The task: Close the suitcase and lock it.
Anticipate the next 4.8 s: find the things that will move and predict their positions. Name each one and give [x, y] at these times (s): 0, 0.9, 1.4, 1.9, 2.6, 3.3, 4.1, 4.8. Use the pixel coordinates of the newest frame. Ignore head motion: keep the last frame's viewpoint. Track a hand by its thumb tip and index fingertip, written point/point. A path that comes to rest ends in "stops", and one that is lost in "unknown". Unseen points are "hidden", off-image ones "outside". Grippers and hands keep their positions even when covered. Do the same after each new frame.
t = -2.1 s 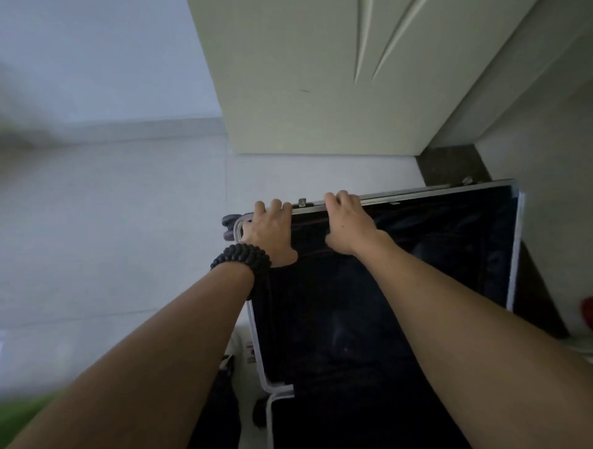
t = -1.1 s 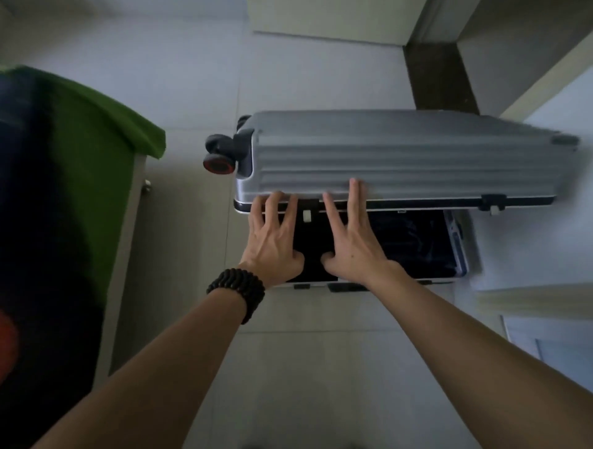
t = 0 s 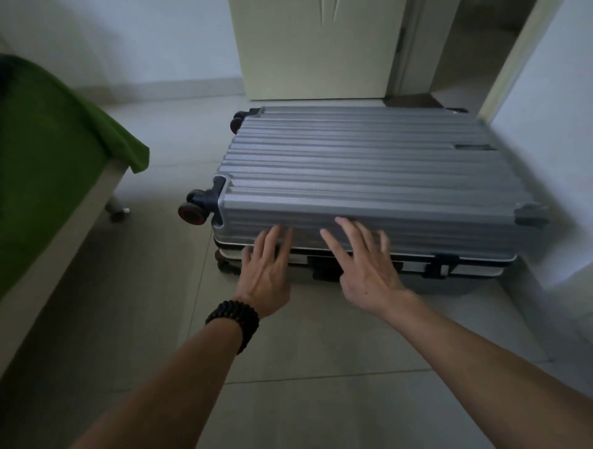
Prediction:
silver ribbed hard-shell suitcase: [366, 190] [366, 190] [366, 190] [366, 190] [366, 190] [366, 190] [357, 194] [353, 189]
left hand: [281, 285]/[286, 232] [246, 302]/[254, 246] [274, 313]/[270, 256] [275, 310]/[268, 256] [284, 303]/[287, 256] [364, 303]/[370, 258] [366, 289]/[373, 248] [392, 231]/[403, 178]
right hand: [350, 274]/[328, 228] [321, 290]/[303, 240] [322, 317]/[297, 268] [314, 317]/[301, 270] [336, 316]/[312, 277] [433, 339]/[418, 279] [407, 326]/[402, 269] [445, 253]/[446, 207]

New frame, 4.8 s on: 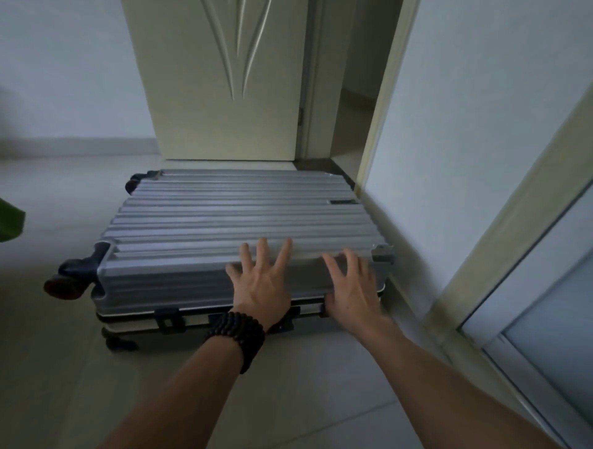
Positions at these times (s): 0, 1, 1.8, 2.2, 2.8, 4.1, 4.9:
silver ribbed hard-shell suitcase: [241, 250] [217, 246] [124, 256] [140, 252] [142, 238] hidden outside
left hand: [283, 285]/[286, 237] [256, 293]/[257, 245] [17, 447]/[52, 356] [97, 415]/[118, 350] [142, 384]/[131, 372] outside outside
right hand: [332, 300]/[328, 258] [319, 294]/[328, 258] [155, 373]/[110, 350] [189, 374]/[157, 333] [177, 389]/[185, 370] outside outside

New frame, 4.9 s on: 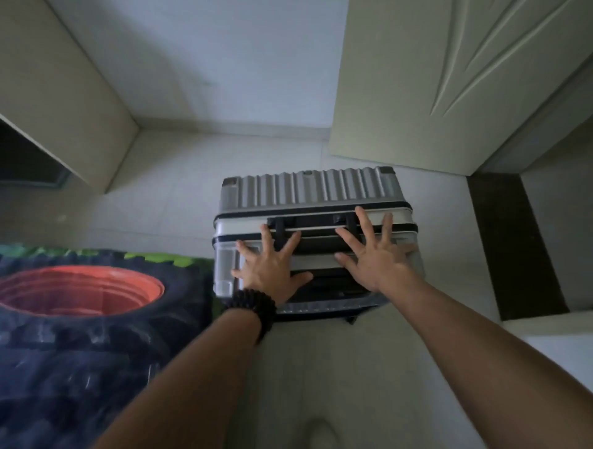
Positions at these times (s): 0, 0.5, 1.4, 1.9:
silver ribbed hard-shell suitcase: [313, 241] [286, 121] [254, 31] [250, 22]
left hand: [310, 275]/[296, 231] [281, 143]/[273, 114] [244, 50]/[242, 30] [241, 41]/[239, 22]
right hand: [334, 255]/[335, 228] [300, 129]/[305, 113] [260, 41]/[265, 31] [256, 34]/[263, 25]

